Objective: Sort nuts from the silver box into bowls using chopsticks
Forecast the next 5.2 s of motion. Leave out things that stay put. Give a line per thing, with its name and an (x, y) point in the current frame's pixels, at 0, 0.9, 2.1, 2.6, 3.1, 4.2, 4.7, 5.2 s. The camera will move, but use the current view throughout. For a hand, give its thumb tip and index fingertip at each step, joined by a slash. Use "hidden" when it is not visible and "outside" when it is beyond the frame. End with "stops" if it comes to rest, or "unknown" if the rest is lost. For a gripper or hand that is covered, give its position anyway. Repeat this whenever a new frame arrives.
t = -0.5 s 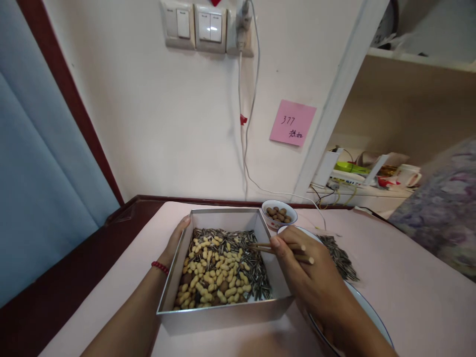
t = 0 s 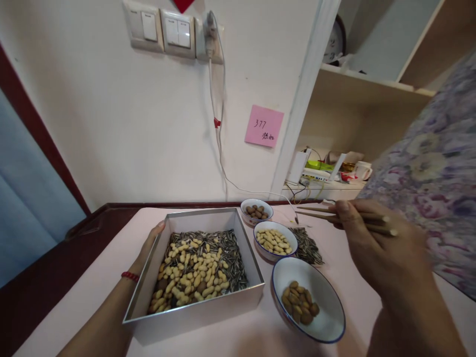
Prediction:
pair of wooden chopsticks: (344, 216) (240, 247) (342, 218) (244, 248) (243, 247) (253, 244) (245, 245) (274, 237)
right hand: (340, 203)/(333, 213) (232, 239)/(234, 253) (346, 209)/(337, 217) (236, 238)/(242, 256) (237, 236)/(244, 256) (244, 235)/(247, 253) (237, 237)/(241, 253) (271, 230)/(266, 242)

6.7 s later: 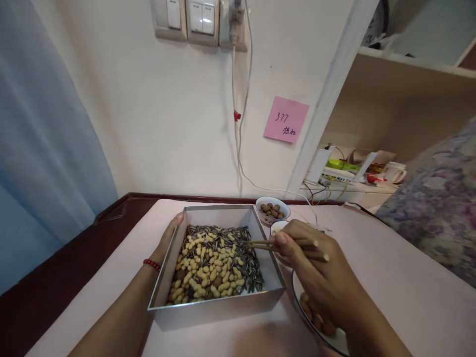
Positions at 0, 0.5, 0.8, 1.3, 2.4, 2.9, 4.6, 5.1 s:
pair of wooden chopsticks: (286, 246) (332, 247) (377, 249) (283, 266) (409, 233) (283, 264) hidden (320, 260)

